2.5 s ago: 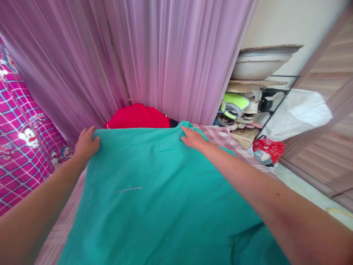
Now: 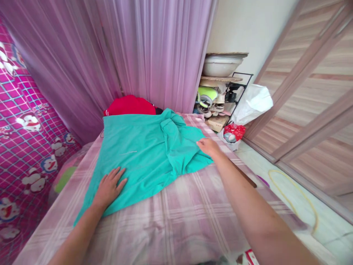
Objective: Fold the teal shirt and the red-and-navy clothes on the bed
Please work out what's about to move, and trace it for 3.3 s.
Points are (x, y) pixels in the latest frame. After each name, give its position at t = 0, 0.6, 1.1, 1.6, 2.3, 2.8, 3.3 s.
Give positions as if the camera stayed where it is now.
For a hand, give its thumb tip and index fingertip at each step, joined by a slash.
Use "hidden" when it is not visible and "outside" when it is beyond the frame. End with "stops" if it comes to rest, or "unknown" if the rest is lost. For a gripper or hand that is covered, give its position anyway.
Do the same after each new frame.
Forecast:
teal shirt: (148, 150) (154, 155) (155, 156) (156, 158) (156, 156) (155, 157) (153, 158)
left hand: (124, 180)/(124, 170) (127, 182)/(127, 174) (124, 165)/(123, 166) (136, 128)/(131, 121) (134, 124)/(133, 119) (151, 157)/(150, 146) (152, 158)/(151, 147)

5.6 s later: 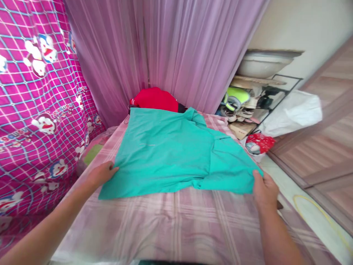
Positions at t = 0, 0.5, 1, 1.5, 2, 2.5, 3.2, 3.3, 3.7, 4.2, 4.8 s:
teal shirt: (176, 149) (175, 150) (175, 151) (174, 151) (176, 144) (173, 138) (174, 153) (174, 151) (174, 152) (172, 154) (173, 155)
left hand: (119, 167)/(114, 170) (119, 166)/(116, 159) (151, 195)/(156, 190) (151, 199)/(155, 196) (118, 163)/(119, 161) (122, 155)/(117, 151) (115, 169)/(112, 160) (115, 168)/(112, 157) (131, 160)/(129, 157) (128, 162)/(124, 163) (126, 163)/(124, 163)

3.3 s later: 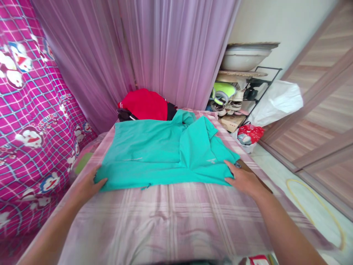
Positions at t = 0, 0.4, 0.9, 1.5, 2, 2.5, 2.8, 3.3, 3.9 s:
left hand: (106, 177)/(102, 166) (122, 166)/(121, 164) (119, 169)/(116, 170) (118, 171)/(116, 170) (115, 170)/(114, 171) (116, 167)/(116, 166) (138, 174)/(142, 168) (143, 177)/(146, 167) unknown
right hand: (226, 176)/(223, 161) (191, 140)/(188, 134) (190, 140)/(189, 140) (193, 141)/(193, 140) (194, 115)/(192, 112) (199, 158)/(200, 152) (189, 161)/(188, 153) (178, 163)/(177, 158) (180, 153)/(179, 151)

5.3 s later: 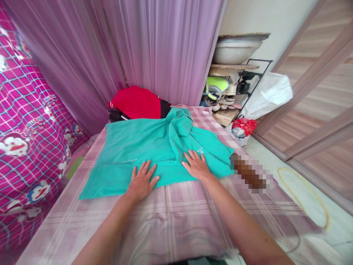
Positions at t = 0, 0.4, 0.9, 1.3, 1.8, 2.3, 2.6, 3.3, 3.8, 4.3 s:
left hand: (157, 177)/(155, 166) (122, 174)/(118, 165) (101, 173)/(96, 168) (103, 172)/(95, 174) (97, 175)/(91, 173) (147, 150)/(144, 143) (172, 122)/(164, 118) (173, 103)/(171, 103) (153, 118)/(152, 118) (165, 138)/(164, 129)
right hand: (182, 162)/(183, 154) (185, 161)/(188, 151) (190, 158)/(190, 150) (189, 160)/(188, 154) (198, 163)/(196, 158) (214, 160)/(213, 156) (212, 160)/(211, 157) (212, 161)/(211, 159) (213, 161)/(211, 159) (217, 159)/(215, 156)

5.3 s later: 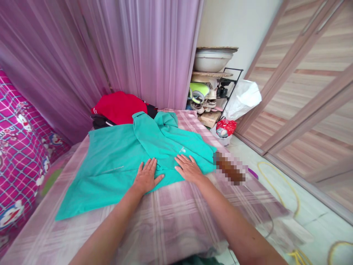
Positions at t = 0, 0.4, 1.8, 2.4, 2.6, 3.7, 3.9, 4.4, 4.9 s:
teal shirt: (138, 158) (136, 161) (129, 173) (134, 181) (134, 191) (141, 174) stops
left hand: (163, 175)/(158, 160) (164, 174)/(158, 160) (97, 196)/(100, 190) (82, 210)/(97, 197) (81, 219)/(95, 203) (129, 188)/(131, 176) (129, 188)/(130, 176) (128, 188)/(129, 176) (123, 187)/(124, 178)
right hand: (175, 166)/(174, 158) (182, 161)/(181, 154) (193, 173)/(188, 168) (204, 171)/(196, 169) (206, 178)/(197, 175) (169, 168)/(169, 161) stops

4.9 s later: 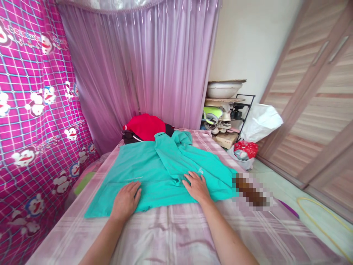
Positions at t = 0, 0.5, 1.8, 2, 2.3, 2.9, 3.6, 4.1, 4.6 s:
left hand: (142, 189)/(142, 183) (141, 188)/(141, 187) (140, 188)/(140, 190) (141, 188)/(141, 190) (141, 189)/(141, 189) (141, 189)/(142, 190) (139, 191)/(140, 186) (139, 192)/(140, 186) (124, 193)/(126, 187)
right hand: (184, 180)/(184, 175) (185, 180)/(185, 175) (185, 180)/(185, 175) (186, 180)/(185, 175) (187, 179)/(185, 175) (205, 179)/(204, 175) (211, 180)/(212, 175) (180, 186)/(180, 178) (180, 186)/(181, 178)

